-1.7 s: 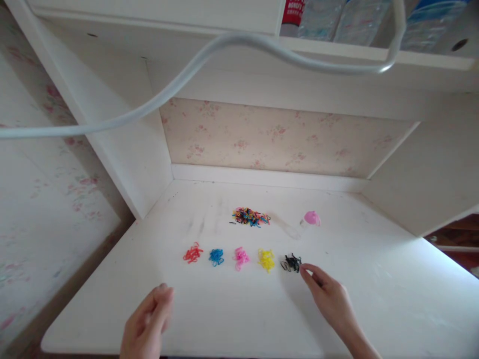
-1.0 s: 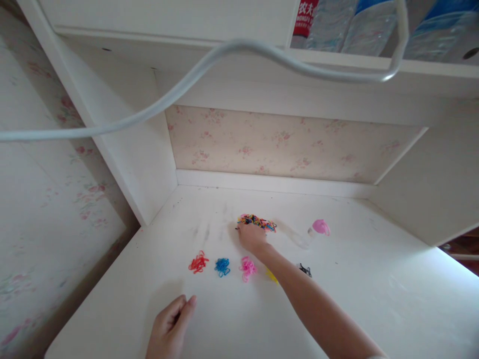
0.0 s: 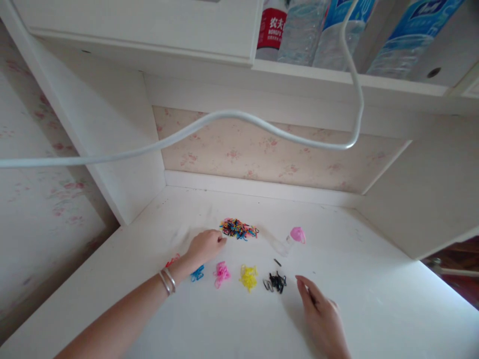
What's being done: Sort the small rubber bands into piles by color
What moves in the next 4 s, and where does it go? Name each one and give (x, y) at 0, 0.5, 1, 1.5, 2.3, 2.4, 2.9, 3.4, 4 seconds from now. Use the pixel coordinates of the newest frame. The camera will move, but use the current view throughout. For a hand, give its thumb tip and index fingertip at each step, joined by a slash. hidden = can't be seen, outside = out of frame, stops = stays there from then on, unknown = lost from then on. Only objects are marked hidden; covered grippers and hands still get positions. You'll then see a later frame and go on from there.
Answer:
black rubber band: hidden hidden hidden hidden (221, 226) (221, 228) (228, 273) (275, 288) hidden
left hand: (225, 239)/(221, 246) (228, 230)/(227, 233) (229, 232)/(226, 233) (228, 231)/(226, 233) (219, 227)/(219, 233) (218, 229)/(219, 235) (221, 280)/(225, 281) (278, 306)/(279, 305) (261, 303)/(264, 296)
right hand: (299, 283)/(294, 279) (307, 282)/(302, 280) (304, 282)/(299, 281) (303, 282)/(299, 281) (304, 284)/(299, 282) (304, 285)/(300, 283) (304, 298)/(299, 293) (301, 314)/(295, 306) (301, 313)/(294, 308)

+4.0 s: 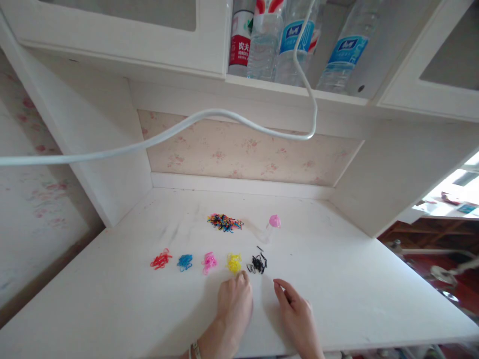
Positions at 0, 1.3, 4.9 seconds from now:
left hand: (244, 281)/(247, 277) (171, 292)/(172, 290) unknown
right hand: (276, 284)/(272, 284) (262, 249)/(259, 255) (239, 224)/(237, 225)

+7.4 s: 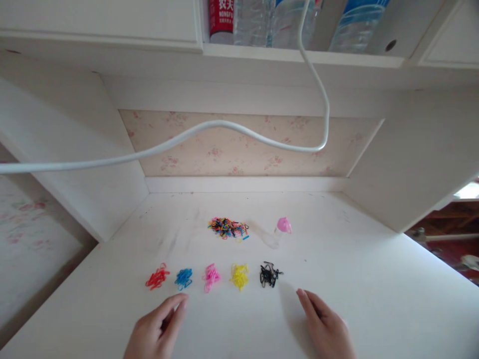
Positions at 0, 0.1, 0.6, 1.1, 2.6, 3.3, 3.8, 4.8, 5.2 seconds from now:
blue rubber band: hidden hidden hidden hidden (214, 221) (190, 265) hidden hidden hidden
blue rubber band: (245, 237) (245, 237) (245, 237) (245, 237) (245, 237) (245, 237) (245, 237) (244, 240) (195, 270)
left hand: (186, 309)/(189, 300) (202, 284)/(205, 281) (220, 237)/(220, 234) (219, 233)/(221, 231) (216, 225)/(215, 229) (186, 268)/(188, 268) (176, 292)/(176, 282) (146, 319)/(154, 315) (148, 319)/(158, 315)
right hand: (300, 293)/(296, 297) (298, 290)/(294, 294) (296, 288)/(292, 294) (296, 288)/(291, 294) (297, 288)/(292, 295) (294, 291)/(292, 294) (292, 293)/(291, 297) (246, 238)/(249, 240) (197, 271)/(200, 273)

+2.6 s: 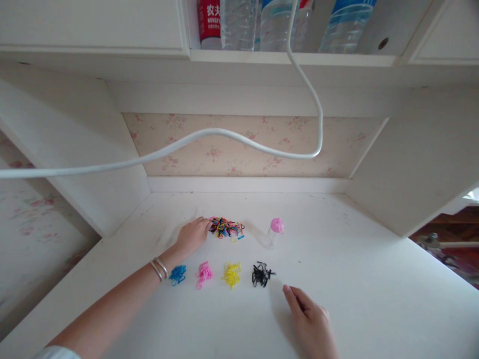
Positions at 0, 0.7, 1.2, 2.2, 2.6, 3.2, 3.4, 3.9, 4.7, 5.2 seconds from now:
blue rubber band: (209, 220) (182, 262) hidden hidden hidden hidden hidden hidden hidden hidden
blue rubber band: (241, 237) (241, 237) (241, 237) (240, 239) (189, 267) hidden hidden hidden hidden hidden
left hand: (211, 224)/(210, 228) (178, 264)/(181, 264) (168, 287)/(170, 278) (138, 310)/(147, 307) (140, 311)/(150, 308) (144, 313)/(151, 313) (147, 312)/(152, 316) (149, 313)/(155, 313) stops
right hand: (286, 289)/(282, 296) (284, 292)/(283, 295) (281, 294)/(281, 298) (240, 237)/(243, 240) (189, 267)/(192, 269) (217, 301)/(221, 306) (282, 307)/(286, 326) (276, 312)/(284, 336) (273, 312)/(280, 335) (273, 313)/(280, 335)

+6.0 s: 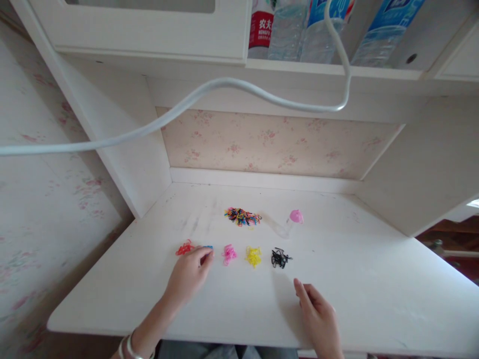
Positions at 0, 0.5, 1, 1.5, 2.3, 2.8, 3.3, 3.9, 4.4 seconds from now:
red rubber band: hidden hidden hidden (231, 219) (190, 245) hidden hidden hidden hidden
left hand: (213, 253)/(215, 256) (240, 225)/(241, 225) (240, 223)/(241, 226) (232, 219)/(232, 221) (187, 242)/(187, 244) (175, 249)/(176, 249) (174, 264)/(174, 264) (169, 265)/(172, 264) (168, 264)/(173, 263)
right hand: (295, 284)/(300, 303) (295, 285)/(302, 304) (297, 285)/(302, 304) (296, 287)/(303, 306) (292, 285)/(297, 304) (292, 286)/(297, 304) (291, 281)/(296, 300) (237, 223)/(237, 222) (234, 218)/(238, 218)

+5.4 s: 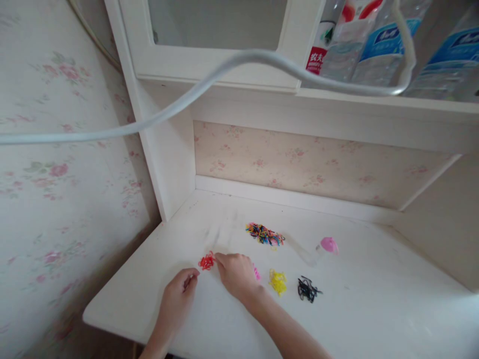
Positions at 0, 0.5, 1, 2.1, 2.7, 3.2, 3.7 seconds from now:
red rubber band: hidden hidden hidden (245, 224) (243, 223) (239, 232) (212, 255)
left hand: (195, 276)/(199, 275) (214, 270)/(218, 269) (253, 231)/(250, 228) (246, 227)/(243, 223) (245, 225)/(241, 222) (239, 229)/(237, 236) (210, 251)/(211, 254)

